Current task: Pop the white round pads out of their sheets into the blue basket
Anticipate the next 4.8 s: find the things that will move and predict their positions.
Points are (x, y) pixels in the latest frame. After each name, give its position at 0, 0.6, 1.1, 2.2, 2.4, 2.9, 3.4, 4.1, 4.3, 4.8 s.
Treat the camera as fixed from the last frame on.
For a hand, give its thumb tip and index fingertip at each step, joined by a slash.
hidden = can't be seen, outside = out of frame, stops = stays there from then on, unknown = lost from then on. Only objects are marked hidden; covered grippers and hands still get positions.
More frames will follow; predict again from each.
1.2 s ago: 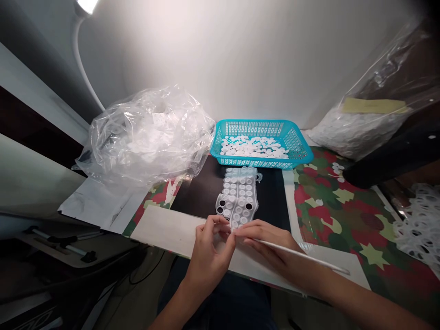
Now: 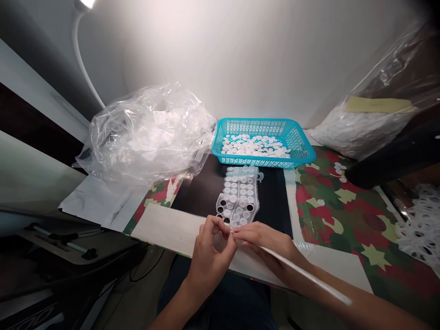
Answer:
translucent sheet of white round pads: (239, 199) (238, 200) (238, 203) (236, 204) stops
long white craft knife: (296, 268) (311, 227) (345, 185) (303, 278) (300, 281) (295, 284) (291, 289) (270, 308) stops
left hand: (231, 235)/(226, 233) (224, 234)/(218, 234) (226, 235)/(225, 234) (231, 246)/(228, 233) (231, 247)/(228, 234) (229, 245)/(228, 236) (228, 246)/(228, 240) (227, 246)/(228, 242) stops
right hand: (252, 245)/(234, 238) (266, 218)/(253, 217) (307, 170)/(291, 167) (256, 256)/(247, 251) (255, 257)/(246, 251) (252, 259)/(244, 251) (251, 259)/(243, 251) (242, 262)/(237, 251) (242, 262)/(237, 250) (243, 266)/(238, 251)

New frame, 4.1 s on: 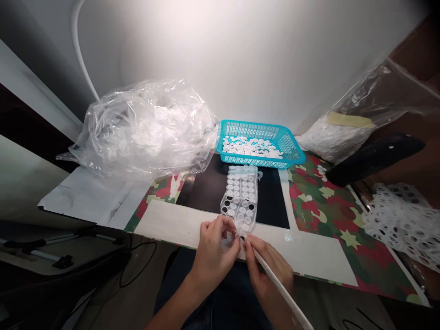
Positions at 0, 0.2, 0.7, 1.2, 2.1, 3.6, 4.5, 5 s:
long white craft knife: (278, 285) (281, 287) (280, 286) (272, 286) (280, 286) (297, 262) (278, 301) (287, 291)
left hand: (234, 238)/(236, 234) (234, 238)/(235, 234) (233, 238)/(234, 235) (233, 239)/(234, 236) (231, 238)/(231, 234) (242, 239)/(231, 227) (241, 238)/(230, 231) (240, 245)/(231, 237)
right hand: (250, 250)/(245, 240) (250, 250)/(245, 239) (251, 253)/(246, 241) (247, 253)/(242, 243) (248, 249)/(240, 245) (261, 242)/(255, 240) (252, 262)/(243, 250) (260, 261)/(250, 249)

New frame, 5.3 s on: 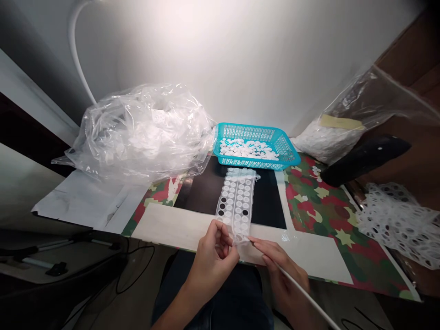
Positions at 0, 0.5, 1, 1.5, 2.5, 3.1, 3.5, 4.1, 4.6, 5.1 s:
long white craft knife: (297, 285) (323, 266) (335, 255) (311, 158) (287, 243) (253, 270) (249, 279) (249, 281) (277, 277) (273, 281)
white round pad: hidden (263, 237) (278, 223) hidden hidden hidden hidden hidden hidden hidden
left hand: (234, 248)/(227, 240) (229, 246)/(227, 243) (234, 244)/(235, 238) (217, 225)/(219, 223) (217, 237)/(215, 239) (215, 250)/(220, 249) (217, 253)/(228, 255) (220, 255)/(231, 261) (217, 254)/(214, 248) (217, 257)/(215, 256)
right hand: (268, 259)/(256, 247) (286, 241)/(276, 236) (309, 229)/(293, 223) (282, 153)/(270, 155) (258, 231)/(241, 227) (244, 243)/(227, 233) (240, 251)/(222, 241) (240, 250)/(222, 241) (252, 242)/(239, 238) (246, 255)/(233, 247)

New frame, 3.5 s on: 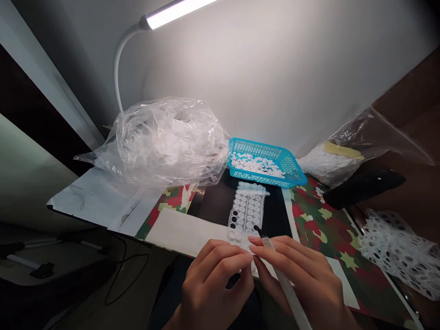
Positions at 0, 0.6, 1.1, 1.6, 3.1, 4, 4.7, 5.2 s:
translucent sheet of white round pads: (247, 219) (247, 219) (247, 219) (247, 219) (247, 223) (284, 197) (257, 139) (248, 155)
long white craft knife: (286, 285) (286, 286) (312, 284) (309, 288) (303, 224) (303, 224) (303, 224) hidden
left hand: (242, 261)/(260, 262) (244, 263)/(259, 269) (239, 263)/(243, 255) (240, 266)/(247, 263) (233, 222)/(236, 215) (265, 185)/(270, 189) (257, 127)/(253, 134) (247, 138)/(239, 130)
right hand: (263, 262)/(251, 249) (262, 260)/(251, 250) (275, 254)/(265, 248) (270, 266)/(262, 256) (293, 197)/(282, 191) (285, 162)/(289, 159) (266, 137)/(268, 126) (261, 184)/(251, 187)

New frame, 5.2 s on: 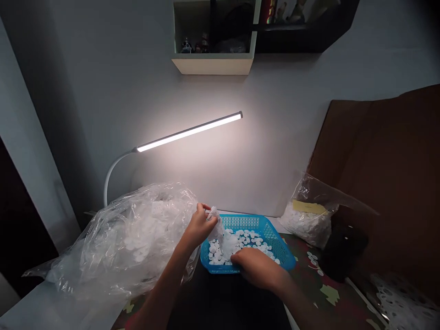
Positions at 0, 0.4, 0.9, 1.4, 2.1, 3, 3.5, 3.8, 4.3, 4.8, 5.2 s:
translucent sheet of white round pads: (222, 235) (231, 250) (243, 253) (244, 249) (226, 236) (250, 270) (246, 272) (247, 276) (245, 260) (245, 272) (246, 278)
blue plastic basket: (246, 245) (254, 287) stops
left hand: (218, 218)/(211, 210) (233, 235)/(231, 209) (238, 231)/(236, 222) (229, 209)/(229, 218) (197, 191)/(196, 200) (251, 234)/(246, 243) (254, 243)/(242, 259) (254, 250)/(250, 259) (235, 222)/(228, 234) (248, 238)/(234, 252) (260, 244)/(257, 260)
right hand: (246, 267)/(237, 273) (239, 254)/(239, 246) (248, 225)/(241, 227) (248, 242)/(242, 240) (274, 276)/(265, 271) (263, 258)/(260, 250) (259, 261)/(259, 254) (259, 253)/(256, 253) (265, 243)/(265, 241) (265, 230)/(264, 228) (262, 238)/(263, 236)

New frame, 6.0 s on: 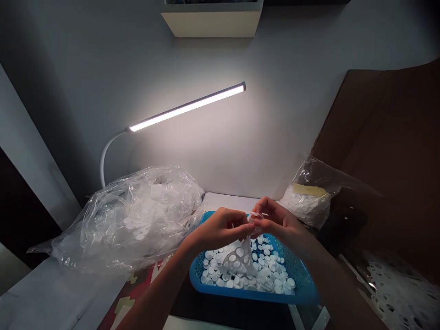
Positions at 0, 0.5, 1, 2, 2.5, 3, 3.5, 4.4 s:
translucent sheet of white round pads: (239, 255) (237, 253) (236, 255) (247, 258) (240, 252) (234, 251) (230, 243) (226, 238)
left hand: (257, 226)/(247, 239) (252, 221)/(240, 234) (244, 218)/(240, 234) (257, 227)/(254, 231) (246, 209)/(249, 220) (236, 202)/(239, 213) (238, 201)/(239, 211) (225, 192)/(225, 200)
right hand: (257, 218)/(261, 217) (258, 216)/(263, 216) (264, 222)/(271, 223) (268, 207)/(272, 206) (256, 212)/(253, 206) (247, 229)/(244, 232) (250, 215)/(249, 214) (244, 236)/(242, 232)

